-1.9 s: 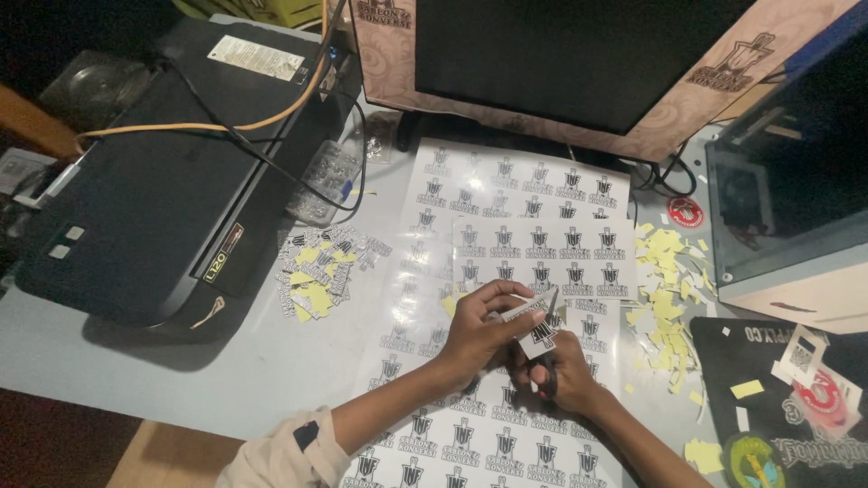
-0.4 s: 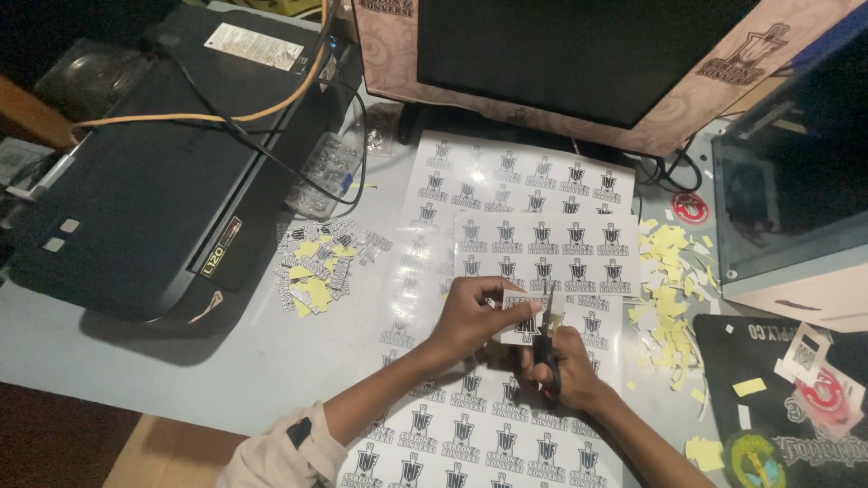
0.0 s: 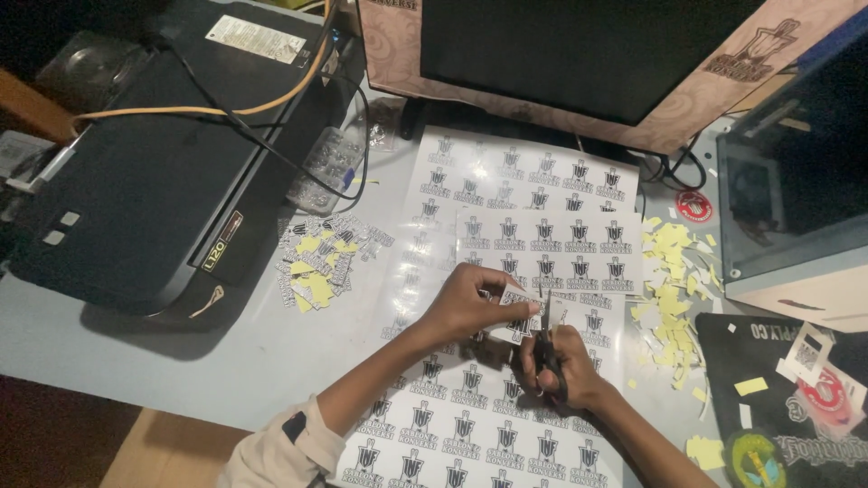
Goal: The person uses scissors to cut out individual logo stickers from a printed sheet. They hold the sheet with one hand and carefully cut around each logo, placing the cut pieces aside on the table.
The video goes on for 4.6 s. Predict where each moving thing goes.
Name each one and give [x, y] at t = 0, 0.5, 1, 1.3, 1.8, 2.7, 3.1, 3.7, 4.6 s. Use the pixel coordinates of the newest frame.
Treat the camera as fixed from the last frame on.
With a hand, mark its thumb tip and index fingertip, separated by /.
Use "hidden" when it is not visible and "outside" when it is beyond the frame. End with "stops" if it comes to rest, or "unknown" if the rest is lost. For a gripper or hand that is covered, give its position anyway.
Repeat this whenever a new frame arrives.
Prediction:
black-handled scissors: [545, 339] [544, 339] [548, 336] [551, 335] [549, 335] [578, 304] [584, 302] [545, 332] [543, 334]
small logo sticker piece: [526, 313] [524, 314] [529, 318] [530, 319] [529, 317] [521, 301] [534, 292] [528, 278] [527, 289]
left hand: [536, 309]/[526, 308] [533, 309]/[522, 309] [540, 311]/[531, 311] [541, 312]/[532, 311] [540, 310]/[532, 306] [533, 303]/[529, 276] [534, 295]/[524, 264] [529, 289]/[529, 272] [536, 304]/[540, 282]
right hand: [541, 377]/[526, 377] [540, 378]/[526, 378] [543, 374]/[527, 378] [542, 373]/[533, 378] [542, 371]/[537, 376] [540, 313]/[532, 320] [542, 313]/[538, 321] [529, 363]/[511, 366] [526, 363]/[511, 369]

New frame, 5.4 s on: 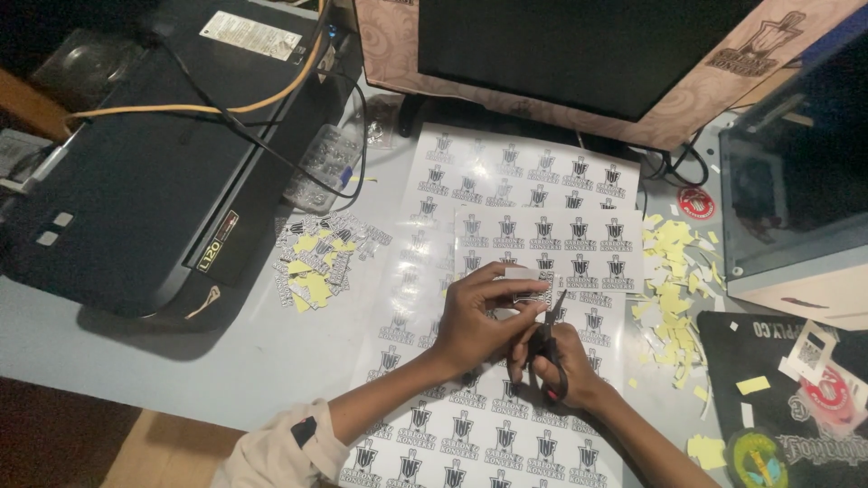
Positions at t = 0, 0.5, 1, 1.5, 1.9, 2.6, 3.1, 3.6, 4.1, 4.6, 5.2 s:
small logo sticker piece: [529, 290] [528, 288] [527, 287] [525, 286] [530, 290] [532, 291] [534, 292] [542, 284] [547, 292] [548, 293] [540, 281]
right hand: [534, 365]/[515, 367] [530, 358]/[518, 367] [528, 355]/[524, 368] [525, 352]/[524, 370] [529, 355]/[527, 369] [532, 351]/[528, 368] [536, 351]/[531, 370] [542, 345]/[526, 363] [550, 350]/[532, 366] [547, 347]/[533, 365] [545, 355]/[528, 365]

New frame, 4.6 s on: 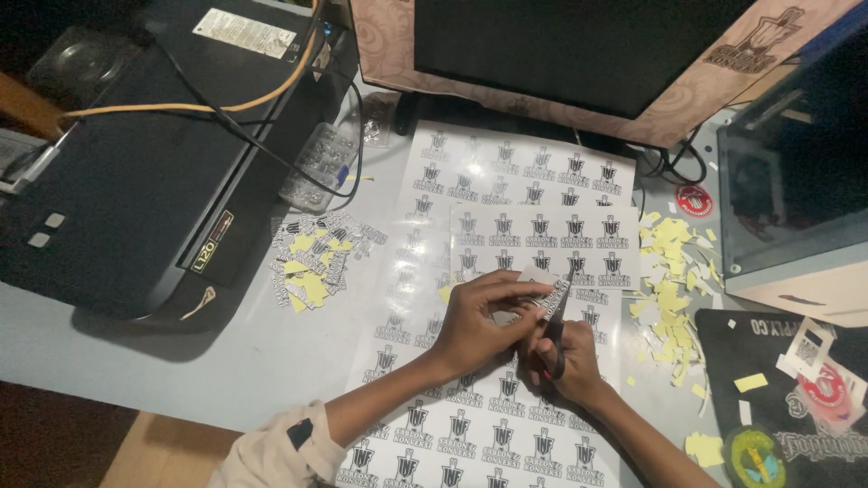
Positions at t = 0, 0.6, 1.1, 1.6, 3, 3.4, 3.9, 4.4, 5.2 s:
black-handled scissors: [555, 323] [554, 323] [570, 307] [551, 319] [546, 332] [544, 331] [542, 333] [541, 338] [535, 344]
small logo sticker piece: [545, 291] [537, 280] [527, 273] [519, 273] [526, 292] [524, 291] [526, 287] [527, 286] [521, 297]
left hand: [540, 315]/[546, 288] [534, 300]/[539, 286] [530, 295]/[536, 277] [528, 295]/[525, 277] [538, 308]/[537, 284] [538, 307]/[538, 285] [533, 304]/[542, 282] [532, 307]/[541, 283] [524, 320]/[541, 293]
right hand: [545, 346]/[531, 364] [542, 353]/[526, 364] [556, 310]/[537, 339] [531, 342]/[513, 350] [533, 365]/[519, 366] [532, 363]/[521, 366] [532, 365]/[522, 369] [528, 367]/[526, 374] [533, 377]/[529, 383]

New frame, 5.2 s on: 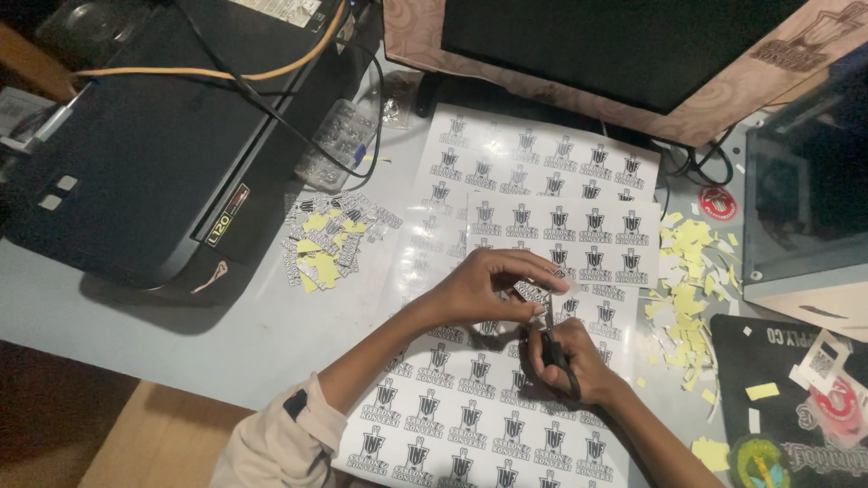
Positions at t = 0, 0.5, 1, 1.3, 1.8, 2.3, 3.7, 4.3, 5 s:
black-handled scissors: [549, 338] [547, 337] [566, 321] [567, 320] [562, 325] [555, 329] stops
small logo sticker piece: [540, 289] [536, 288] [552, 285] [554, 285] [554, 282] [559, 269] [561, 278] stops
left hand: [542, 313]/[562, 287] [538, 313]/[560, 288] [557, 304]/[560, 273] [553, 303]/[558, 275] [548, 294]/[550, 269] [547, 290]/[549, 275] [547, 299]/[562, 276] stops
right hand: [546, 370]/[539, 376] [540, 369]/[539, 376] [561, 353]/[543, 363] [559, 351]/[543, 363] [547, 351]/[539, 361] [540, 355]/[538, 364] stops

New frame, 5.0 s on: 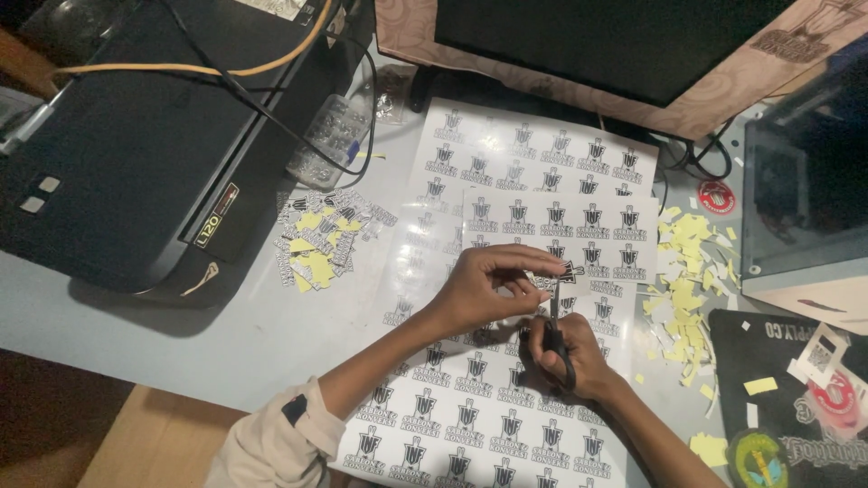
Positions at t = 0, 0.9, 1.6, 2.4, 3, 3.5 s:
left hand: [544, 301]/[557, 271] [544, 292]/[518, 216] [542, 299]/[515, 206] [546, 304]/[516, 203] [543, 301]/[514, 200] [543, 290]/[525, 221]

